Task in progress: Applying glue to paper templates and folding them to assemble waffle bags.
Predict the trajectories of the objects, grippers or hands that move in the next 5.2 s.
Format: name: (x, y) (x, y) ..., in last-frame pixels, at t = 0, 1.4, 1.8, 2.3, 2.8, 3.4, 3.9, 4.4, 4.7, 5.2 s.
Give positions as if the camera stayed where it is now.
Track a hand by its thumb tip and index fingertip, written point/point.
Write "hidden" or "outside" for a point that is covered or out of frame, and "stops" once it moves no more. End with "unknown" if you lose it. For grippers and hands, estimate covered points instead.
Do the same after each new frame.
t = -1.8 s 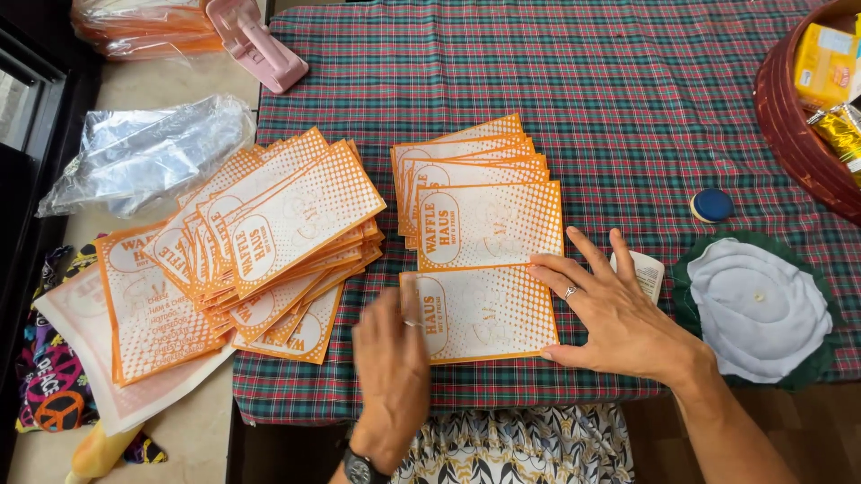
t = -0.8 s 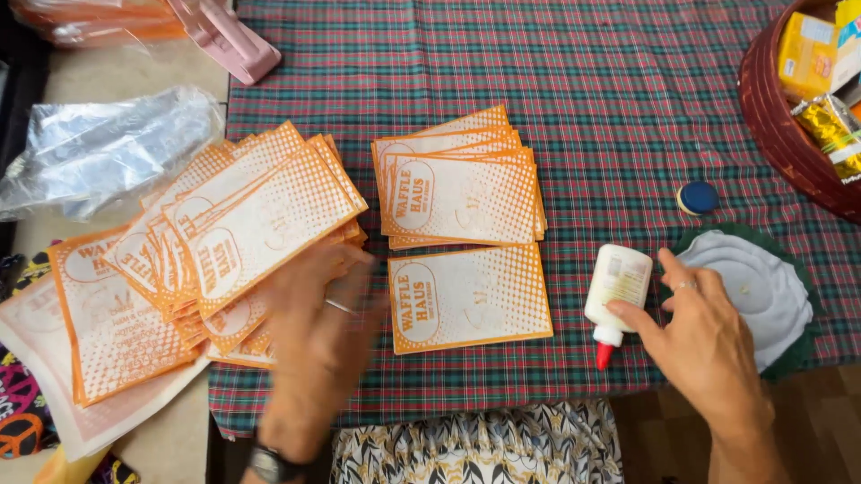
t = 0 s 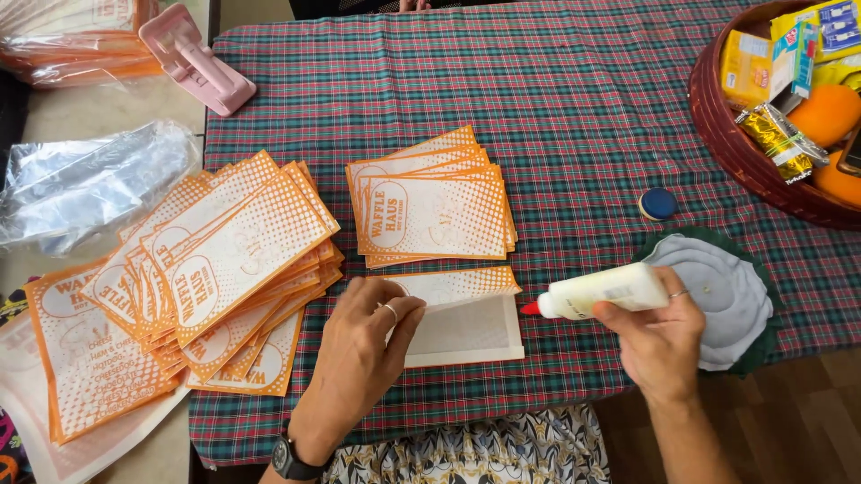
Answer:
white glue bottle with red tip: (603, 292) (574, 281) (578, 300) (612, 335) (584, 335) (416, 362) (594, 285) (581, 277) stops
orange and white paper waffle bag: (451, 316) (441, 305) (442, 304) (442, 302) (439, 298) (441, 278) (446, 314) stops
left hand: (420, 311)/(414, 300) (485, 332)/(475, 273) (497, 367)/(483, 270) (498, 368)/(477, 267) (485, 349)/(477, 268) (459, 291)/(481, 281) (479, 356)/(479, 342) (398, 375)/(417, 356) (400, 373)/(415, 347) (407, 368)/(413, 351)
right hand: (601, 308)/(627, 278) (560, 294)/(584, 275) (566, 318)/(584, 296) (604, 355)/(625, 325) (579, 351)/(603, 326) (423, 377)/(439, 342) (599, 264)/(618, 247) (519, 362)/(511, 345) (515, 359)/(506, 345) (514, 353)/(504, 298)

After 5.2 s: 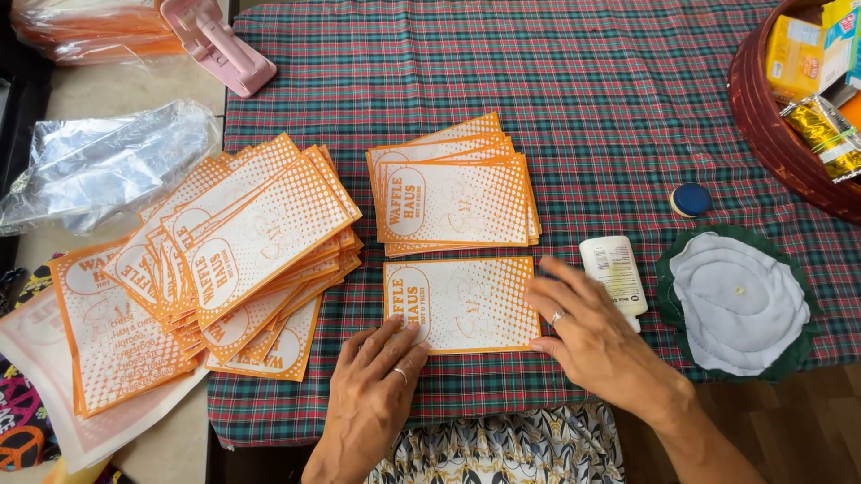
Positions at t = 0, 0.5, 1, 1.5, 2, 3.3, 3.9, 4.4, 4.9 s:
white glue bottle with red tip: (613, 276) (613, 276) (613, 276) (613, 276) (613, 276) (608, 268) (601, 252) (647, 336) (602, 345)
orange and white paper waffle bag: (461, 305) (455, 307) (468, 309) (480, 404) (266, 228) (266, 236) stops
orange and white paper waffle bag: (455, 203) (455, 203) (455, 203) (461, 217) (464, 315) (464, 312) (465, 305) (465, 308) (459, 287)
left hand: (421, 360)/(429, 344) (521, 291)/(508, 256) (406, 297)/(360, 269) (467, 411)/(475, 380) (349, 294)/(270, 226) (506, 319)/(497, 279) (524, 372)/(499, 275) (526, 375)/(499, 280) (488, 339)/(497, 274)
right hand: (531, 349)/(523, 293) (540, 341)/(515, 268) (536, 345)/(518, 281) (545, 259)/(499, 233) (602, 300)/(615, 259) (593, 279)/(624, 265) (585, 264)/(614, 248) (636, 352)/(662, 325) (586, 361)/(613, 335)

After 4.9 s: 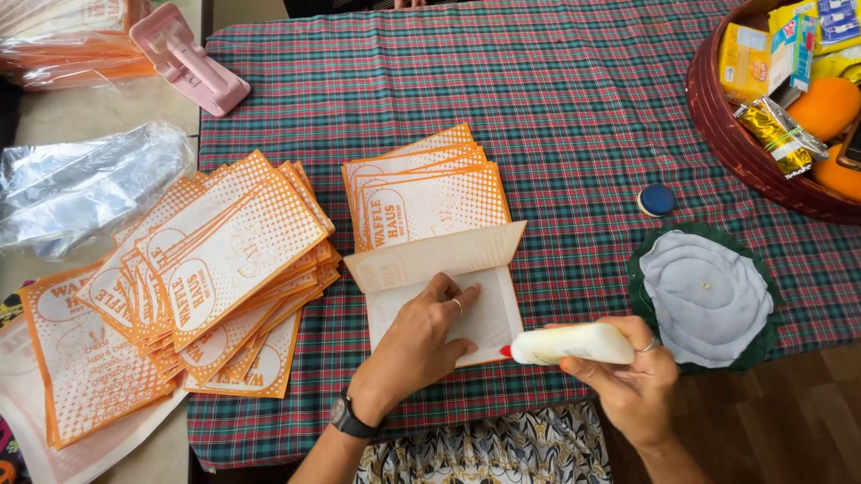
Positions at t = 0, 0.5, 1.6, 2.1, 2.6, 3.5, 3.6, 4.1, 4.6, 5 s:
white glue bottle with red tip: (572, 346) (421, 380) (573, 278) (588, 270) (588, 270) (588, 270) (588, 270) (588, 270) (580, 288) (637, 296)
orange and white paper waffle bag: (439, 296) (440, 280) (457, 320) (446, 317) (447, 317) (451, 323) (451, 319) (242, 299) (239, 250) (239, 250)
orange and white paper waffle bag: (436, 204) (436, 204) (436, 204) (436, 204) (436, 204) (436, 204) (435, 213) (448, 328) (451, 340) (460, 333)
left hand: (469, 346)/(475, 282) (457, 307)/(480, 294) (506, 404)/(497, 386) (416, 383)/(431, 361) (428, 379)/(428, 362) (406, 329)/(388, 298) (509, 399)/(456, 294) (194, 333)/(215, 268) (480, 386)/(471, 351) (480, 372)/(475, 352)
right hand: (563, 363)/(588, 335) (426, 395)/(435, 356) (568, 255)/(537, 241) (522, 362)/(514, 346) (515, 353)/(502, 305) (499, 312)/(500, 271) (484, 266)/(479, 228) (536, 361)/(494, 341) (576, 300)/(586, 251) (641, 306)/(655, 270)

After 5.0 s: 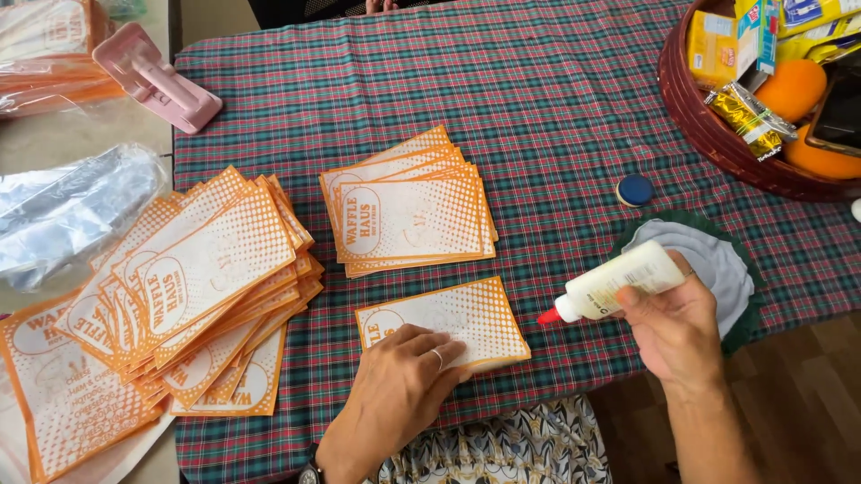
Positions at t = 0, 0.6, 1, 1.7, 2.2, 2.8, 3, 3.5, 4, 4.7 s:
white glue bottle with red tip: (616, 284) (582, 308) (569, 276) (607, 344) (577, 355) (455, 375) (600, 287) (581, 281) stops
orange and white paper waffle bag: (443, 332) (445, 331) (432, 303) (429, 302) (429, 296) (443, 331) (446, 331) (447, 336) stops
left hand: (469, 370)/(463, 350) (466, 347)/(457, 331) (480, 339)/(472, 297) (512, 398)/(468, 300) (482, 355)/(470, 292) (451, 316)/(468, 310) (461, 351)/(466, 340) (419, 410)/(434, 384) (419, 395)/(430, 368) (509, 343)/(479, 298)
right hand: (624, 293)/(636, 257) (578, 326)/(596, 302) (561, 290)/(583, 274) (608, 362)/(625, 335) (568, 375)/(584, 347) (459, 395)/(472, 354) (613, 289)/(619, 251) (589, 285)/(584, 296) (519, 374)/(505, 356) (521, 361)/(487, 290)

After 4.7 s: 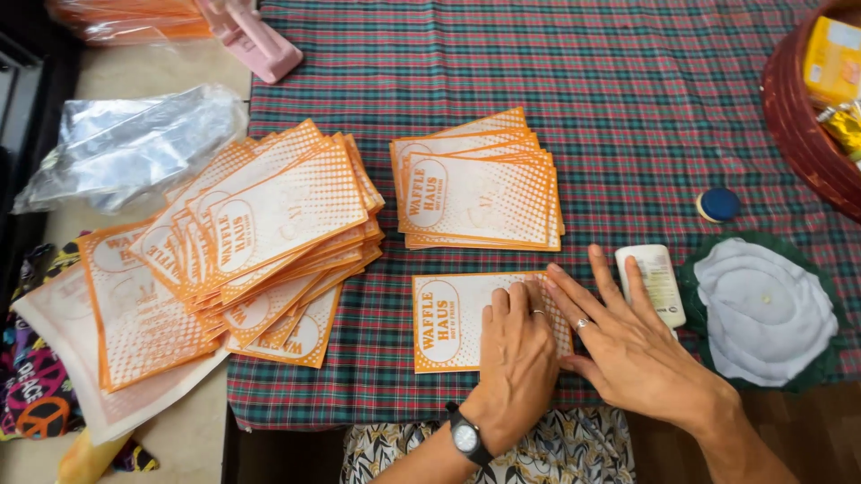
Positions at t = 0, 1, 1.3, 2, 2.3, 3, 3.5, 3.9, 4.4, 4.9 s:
white glue bottle with red tip: (651, 284) (651, 284) (645, 288) (663, 311) (642, 325) (646, 339) (663, 356) (705, 369) (593, 369) (526, 365)
orange and white paper waffle bag: (491, 323) (321, 277) (285, 215) stops
orange and white paper waffle bag: (479, 199) (494, 307) (494, 330) (500, 324) (493, 313) (495, 323) (493, 322) (495, 321) (494, 309) (494, 298)
left hand: (553, 339)/(530, 288) (280, 320)/(308, 253) (367, 264)/(302, 215) (499, 322)/(498, 314) (517, 347)/(538, 348) (542, 365)/(527, 301) (539, 361)/(528, 302) (532, 358)/(529, 301) (501, 322)/(527, 299) (502, 323)/(518, 315)
right hand: (564, 359)/(545, 281) (581, 354)/(530, 320) (639, 309)/(675, 257) (669, 325)/(686, 290) (636, 342)/(659, 319) (639, 354)/(657, 331) (654, 377)/(673, 348) (705, 391)/(736, 361) (588, 392)/(609, 364) (532, 387)/(546, 348)

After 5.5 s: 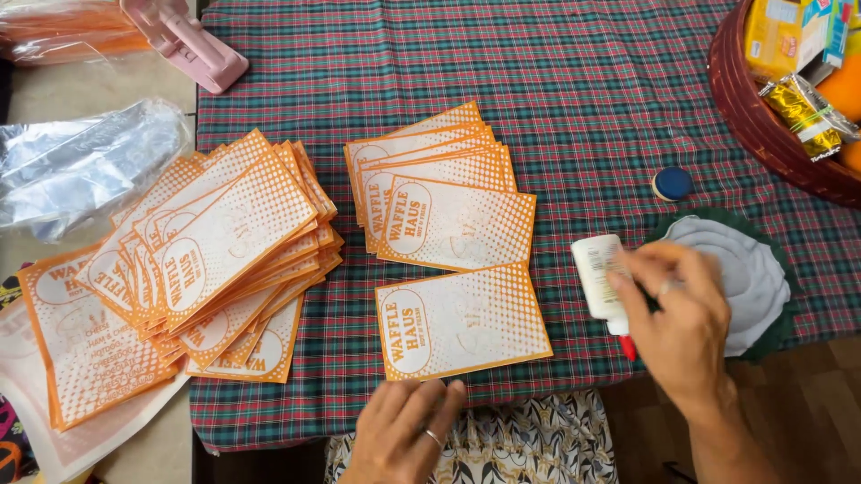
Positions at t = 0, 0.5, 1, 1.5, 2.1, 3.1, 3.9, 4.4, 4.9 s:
white glue bottle with red tip: (601, 280) (604, 272) (604, 272) (604, 272) (604, 272) (593, 270) (649, 262) (612, 276) (614, 264)
orange and white paper waffle bag: (463, 323) (456, 318) (458, 323) (459, 319) (456, 319) (231, 226) (240, 230) stops
orange and white paper waffle bag: (457, 225) (457, 225) (457, 225) (457, 225) (457, 225) (457, 225) (446, 261) (443, 263) (437, 299)
left hand: (454, 410)/(460, 384) (421, 380)/(435, 358) (503, 354)/(496, 310) (514, 380)/(501, 299) (448, 363)/(393, 278) (264, 270)/(243, 239) (455, 309)/(449, 291) (425, 305)/(447, 293) (468, 295)/(469, 280)
right hand: (614, 274)/(621, 249) (533, 364)/(519, 345) (534, 354)/(509, 274) (535, 354)/(509, 275) (529, 355)/(504, 269) (576, 283)/(566, 262) (658, 265)/(669, 233) (611, 291)/(646, 257) (610, 279)/(645, 251)

